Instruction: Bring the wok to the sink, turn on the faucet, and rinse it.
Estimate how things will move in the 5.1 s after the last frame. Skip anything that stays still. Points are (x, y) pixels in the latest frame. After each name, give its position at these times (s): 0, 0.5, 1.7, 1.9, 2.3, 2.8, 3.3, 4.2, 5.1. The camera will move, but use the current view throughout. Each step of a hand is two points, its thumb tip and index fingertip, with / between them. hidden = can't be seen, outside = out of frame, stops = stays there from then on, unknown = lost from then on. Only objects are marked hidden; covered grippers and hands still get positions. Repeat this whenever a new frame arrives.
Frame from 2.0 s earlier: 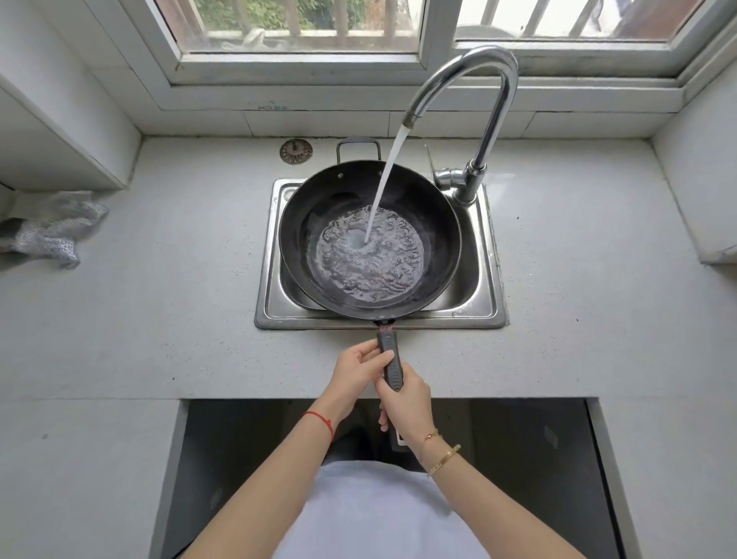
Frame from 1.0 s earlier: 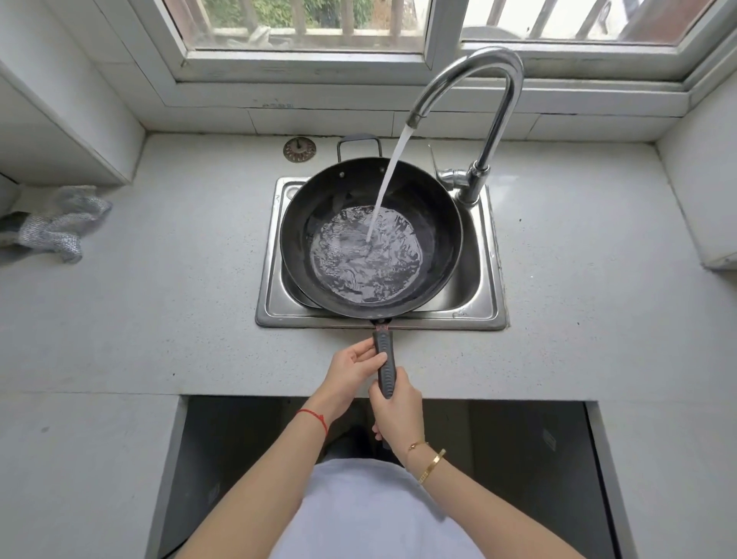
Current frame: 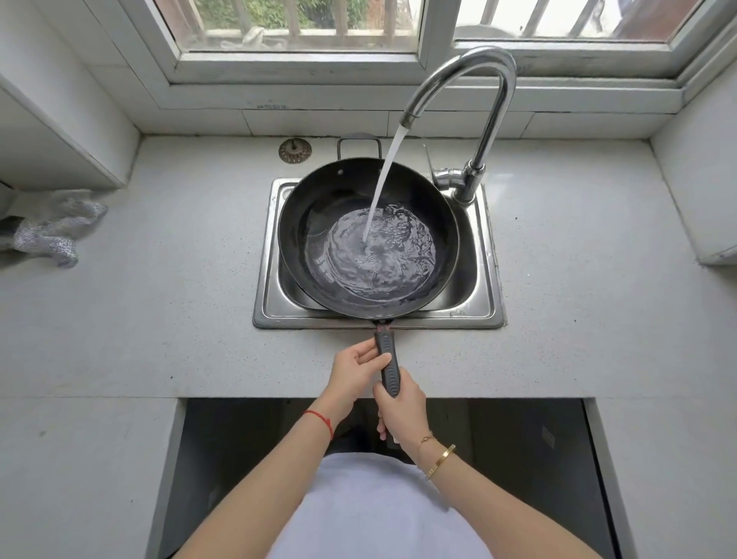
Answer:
black wok with long handle: (368, 239) (367, 239) (366, 240) (366, 239) (367, 240) (368, 242) (340, 226) (338, 229) (314, 200)
left hand: (388, 359)/(379, 341) (386, 361)/(377, 342) (383, 360)/(378, 342) (384, 360)/(380, 342) (389, 358)/(384, 339) (389, 359)/(393, 340) (382, 353)/(382, 335) (377, 360)/(360, 336) (376, 338)/(354, 313)
right hand: (378, 382)/(377, 377) (375, 381)/(375, 376) (371, 381)/(373, 377) (373, 381)/(373, 376) (378, 376)/(375, 381) (380, 379)/(382, 389) (375, 379)/(376, 384) (363, 388)/(364, 396) (355, 367)/(366, 387)

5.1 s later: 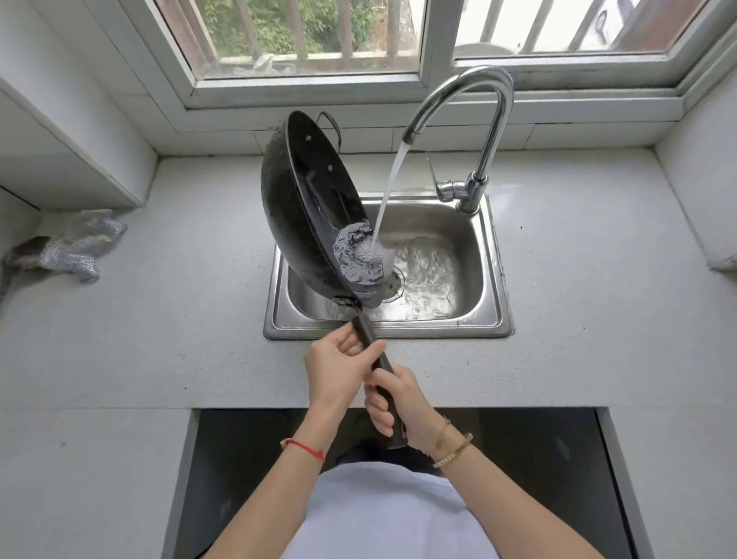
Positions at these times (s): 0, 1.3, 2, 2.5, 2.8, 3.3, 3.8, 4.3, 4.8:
black wok with long handle: (321, 214) (377, 251) (377, 253) (377, 253) (376, 253) (375, 244) (347, 241) (358, 231) (358, 234)
left hand: (383, 347)/(361, 323) (400, 370)/(398, 351) (395, 370)/(397, 354) (401, 373)/(399, 354) (398, 373)/(398, 354) (403, 373)/(403, 349) (393, 367)/(382, 343) (402, 350)/(390, 330) (402, 348)/(411, 341)
right hand: (363, 375)/(373, 396) (393, 397)/(394, 405) (386, 393)/(386, 396) (383, 390)/(384, 398) (387, 386)/(386, 405) (393, 391)/(394, 405) (380, 396)/(382, 407) (392, 379)/(404, 395) (393, 382)/(406, 398)

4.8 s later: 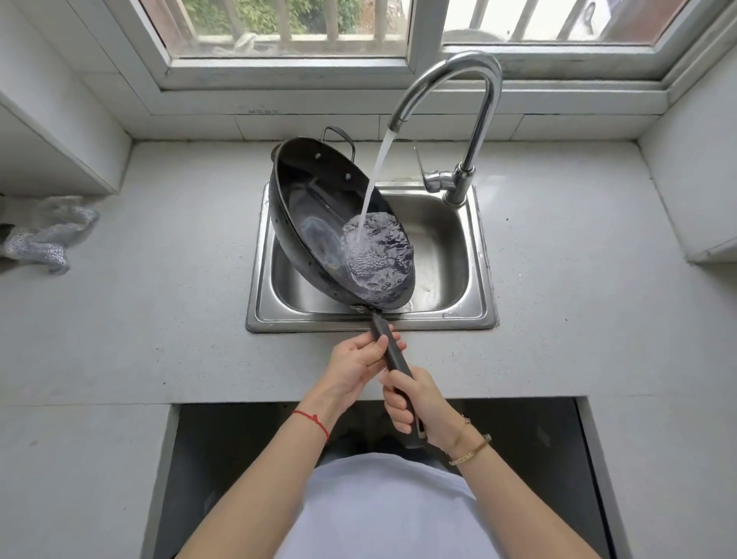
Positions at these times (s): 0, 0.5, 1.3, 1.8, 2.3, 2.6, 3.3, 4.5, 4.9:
black wok with long handle: (342, 225) (343, 221) (315, 208) (329, 218) (353, 218) (370, 229) (376, 211) (367, 200) (363, 197)
left hand: (387, 341)/(396, 334) (393, 344)/(394, 335) (374, 333)/(380, 322) (383, 339)/(384, 333) (404, 344)/(395, 326) (400, 349)/(388, 327) (400, 327)/(386, 307) (385, 312)/(373, 294) (381, 312)/(372, 294)
right hand: (378, 375)/(390, 391) (387, 375)/(386, 384) (369, 366)/(373, 373) (379, 366)/(386, 365) (394, 362)/(399, 360) (389, 366)/(390, 371) (386, 340)/(385, 353) (369, 328)/(369, 331) (367, 327)/(367, 331)

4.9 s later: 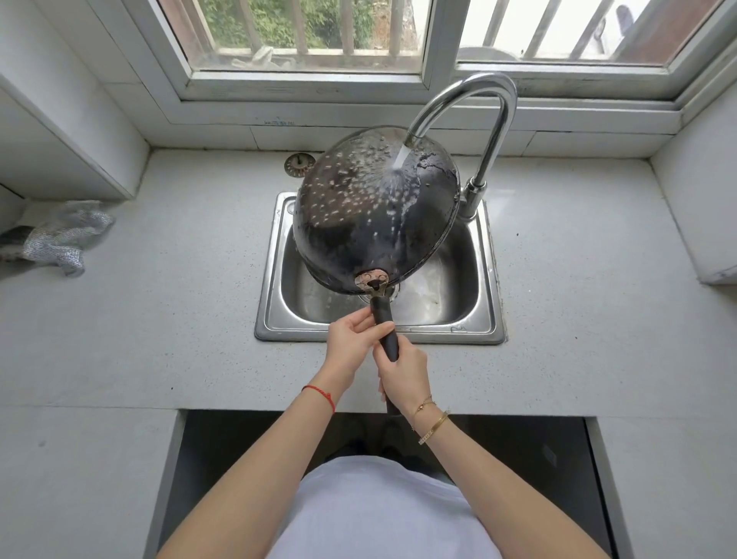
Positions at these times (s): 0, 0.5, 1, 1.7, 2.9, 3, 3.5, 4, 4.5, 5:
black wok with long handle: (375, 211) (373, 210) (374, 221) (374, 223) (372, 226) (373, 228) (368, 229) (361, 225) (372, 237) (378, 231)
left hand: (390, 325)/(381, 307) (385, 326)/(376, 308) (387, 336)/(378, 318) (387, 339)/(377, 321) (385, 345)/(375, 324) (386, 346)/(376, 326) (383, 349)/(374, 328) (380, 345)/(369, 324) (389, 354)/(379, 335) (393, 349)/(384, 329)
right hand: (375, 340)/(375, 344) (370, 341)/(370, 345) (371, 350)/(370, 352) (370, 353)/(370, 351) (370, 358)/(369, 358) (371, 361)/(370, 358) (369, 362)/(370, 364) (366, 358)/(365, 361) (374, 371)/(376, 368) (379, 364)/(380, 366)

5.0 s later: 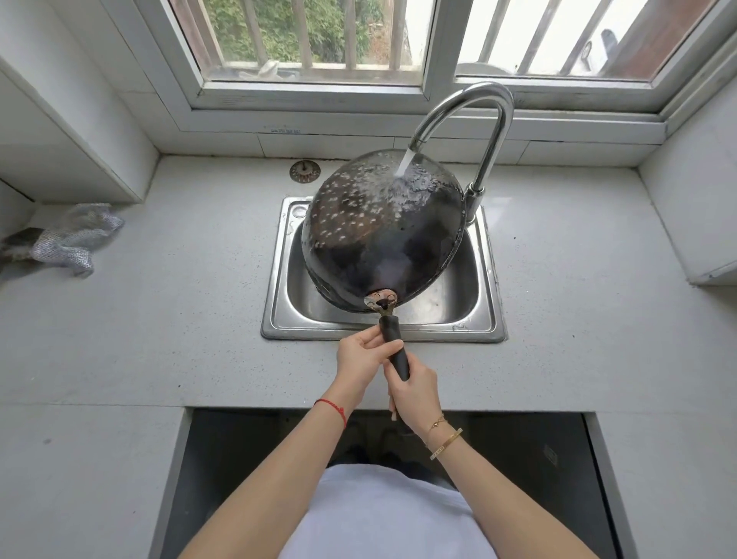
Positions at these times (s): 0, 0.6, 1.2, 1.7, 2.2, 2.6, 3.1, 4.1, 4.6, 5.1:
black wok with long handle: (383, 231) (380, 233) (380, 234) (380, 233) (366, 231) (363, 225) (346, 218) (387, 235) (373, 250) (368, 252)
left hand: (399, 345)/(389, 326) (397, 344)/(387, 327) (398, 345)/(386, 328) (397, 344)/(386, 328) (394, 353)/(388, 337) (391, 349)/(390, 336) (392, 347)/(394, 333) (417, 357)/(418, 345) (397, 373)/(403, 357) (385, 377)/(391, 362)
right hand: (385, 359)/(386, 361) (383, 360)/(383, 361) (382, 361)/(383, 361) (382, 360)/(382, 360) (383, 368)/(387, 369) (380, 367)/(389, 371) (385, 363)/(397, 368) (401, 367)/(409, 374) (380, 378)/(387, 377) (366, 382)/(375, 378)

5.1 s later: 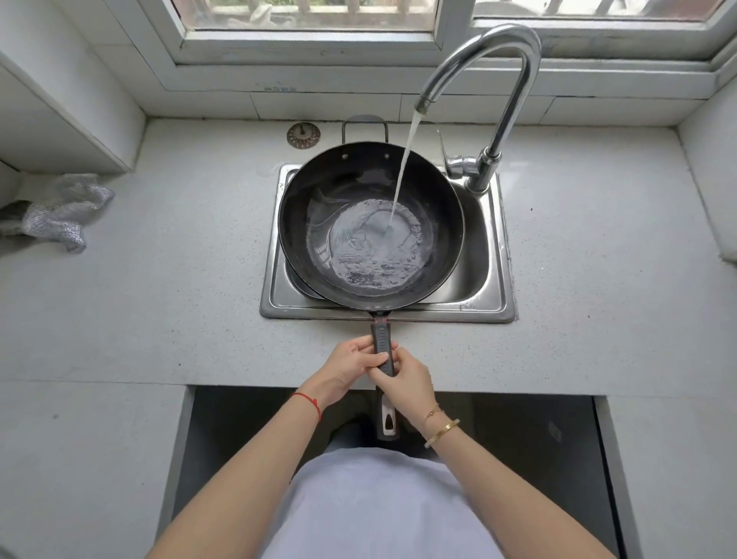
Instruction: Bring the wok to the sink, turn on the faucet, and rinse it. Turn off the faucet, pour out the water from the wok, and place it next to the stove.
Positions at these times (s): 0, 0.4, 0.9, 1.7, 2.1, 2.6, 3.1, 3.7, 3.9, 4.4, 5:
black wok with long handle: (371, 227) (371, 225) (371, 223) (372, 223) (371, 224) (371, 226) (370, 227) (370, 230) (375, 229) (369, 205) (338, 205)
left hand: (387, 360)/(394, 344) (392, 343)/(388, 342) (392, 339)/(382, 331) (393, 342)/(383, 333) (393, 341)/(383, 333) (389, 342)/(391, 338) (392, 344)/(389, 338) (396, 346)/(396, 340) (397, 350)/(400, 341) (409, 346)/(410, 335) (393, 346)/(384, 330)
right hand: (368, 364)/(377, 360) (409, 322)/(408, 314) (443, 158)/(441, 127) (430, 167)/(455, 122) (444, 201)/(462, 172) (376, 358)/(396, 343) (371, 361)/(376, 355) (376, 361)/(375, 379) (378, 365)/(378, 385) (390, 361)/(389, 382) (365, 380)/(371, 394)

